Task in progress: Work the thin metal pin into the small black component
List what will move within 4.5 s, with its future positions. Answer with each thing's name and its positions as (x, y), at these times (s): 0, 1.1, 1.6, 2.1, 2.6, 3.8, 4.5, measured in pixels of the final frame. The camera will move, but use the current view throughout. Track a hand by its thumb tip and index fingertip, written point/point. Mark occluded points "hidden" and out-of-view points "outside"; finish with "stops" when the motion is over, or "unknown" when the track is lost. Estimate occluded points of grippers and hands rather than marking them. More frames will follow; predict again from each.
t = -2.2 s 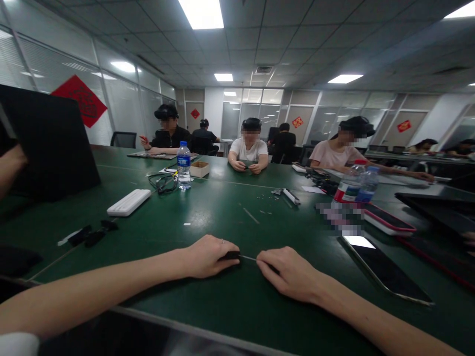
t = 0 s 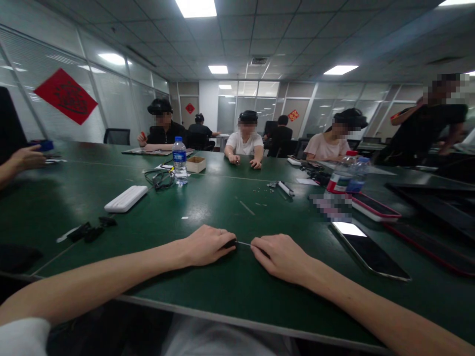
right hand: (253, 248)/(254, 253) (255, 251)/(258, 259) (254, 253)/(258, 262) (254, 255)/(257, 264) (255, 251)/(258, 259) stops

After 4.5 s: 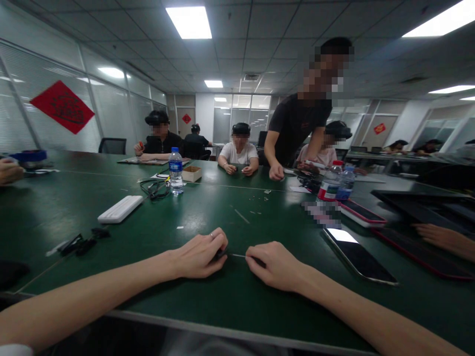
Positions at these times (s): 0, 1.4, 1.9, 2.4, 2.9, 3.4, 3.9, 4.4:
left hand: (224, 257)/(223, 250) (225, 258)/(228, 246) (225, 259)/(230, 246) (226, 260)/(230, 249) stops

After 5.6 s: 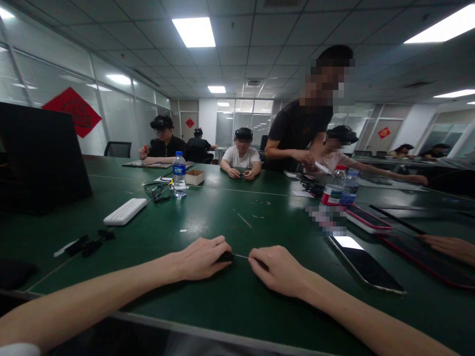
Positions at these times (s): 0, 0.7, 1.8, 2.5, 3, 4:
left hand: (228, 262)/(230, 254) (229, 265)/(221, 261) (229, 267)/(226, 259) stops

